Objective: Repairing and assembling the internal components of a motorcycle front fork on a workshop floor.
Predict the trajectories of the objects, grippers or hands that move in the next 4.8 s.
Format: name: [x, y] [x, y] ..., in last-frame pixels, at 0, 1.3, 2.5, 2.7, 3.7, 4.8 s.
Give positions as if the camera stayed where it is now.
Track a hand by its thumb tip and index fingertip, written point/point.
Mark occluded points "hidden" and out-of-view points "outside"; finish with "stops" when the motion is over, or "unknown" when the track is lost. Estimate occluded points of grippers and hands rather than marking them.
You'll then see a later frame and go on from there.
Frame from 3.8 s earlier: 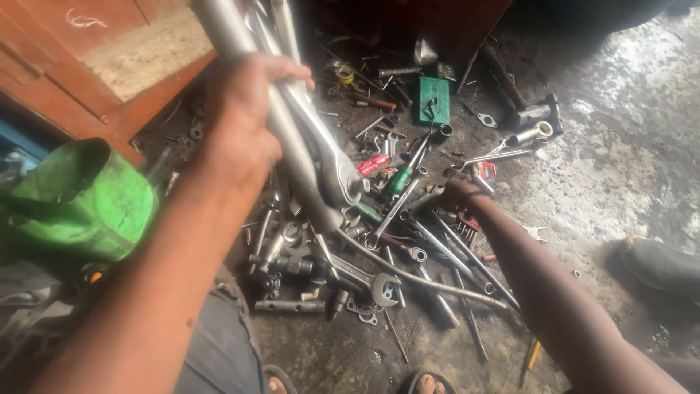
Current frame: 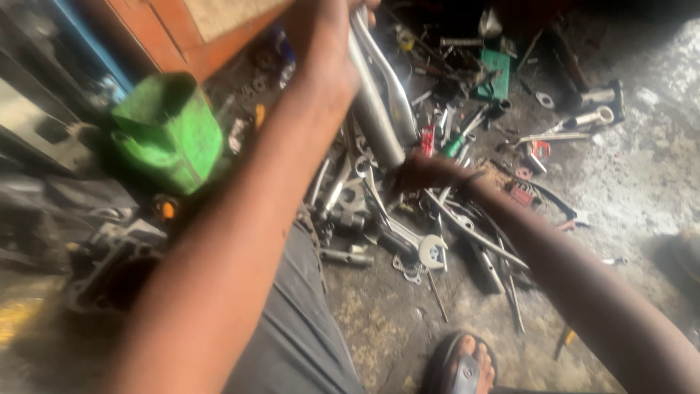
bundle of steel tube and wrenches: hidden [425, 107] [344, 86] [308, 64] [357, 51] [255, 22]
right hand: [396, 185]/[391, 180] [469, 69]/[457, 38] [441, 134]/[441, 132] [445, 138]/[448, 137] [670, 144]/[662, 146] [572, 124]/[525, 104]

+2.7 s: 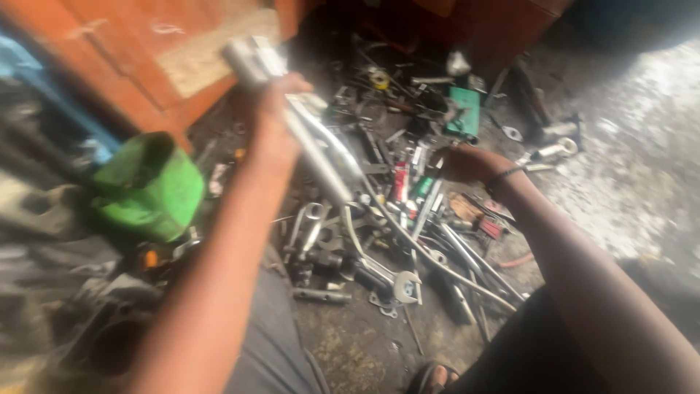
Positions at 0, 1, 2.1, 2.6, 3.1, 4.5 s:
bundle of steel tube and wrenches: [297, 118] [343, 105] [248, 84] [281, 99] [314, 115] hidden
small silver spanner: [536, 167] [536, 167] [536, 167] [536, 167] [506, 157] hidden
left hand: [302, 81]/[285, 74] [358, 68]/[338, 57] [244, 39]/[229, 36] unknown
right hand: [428, 172]/[431, 169] [631, 177]/[625, 177] [545, 153]/[502, 135] [514, 152]/[516, 143] [517, 162]/[516, 155] unknown

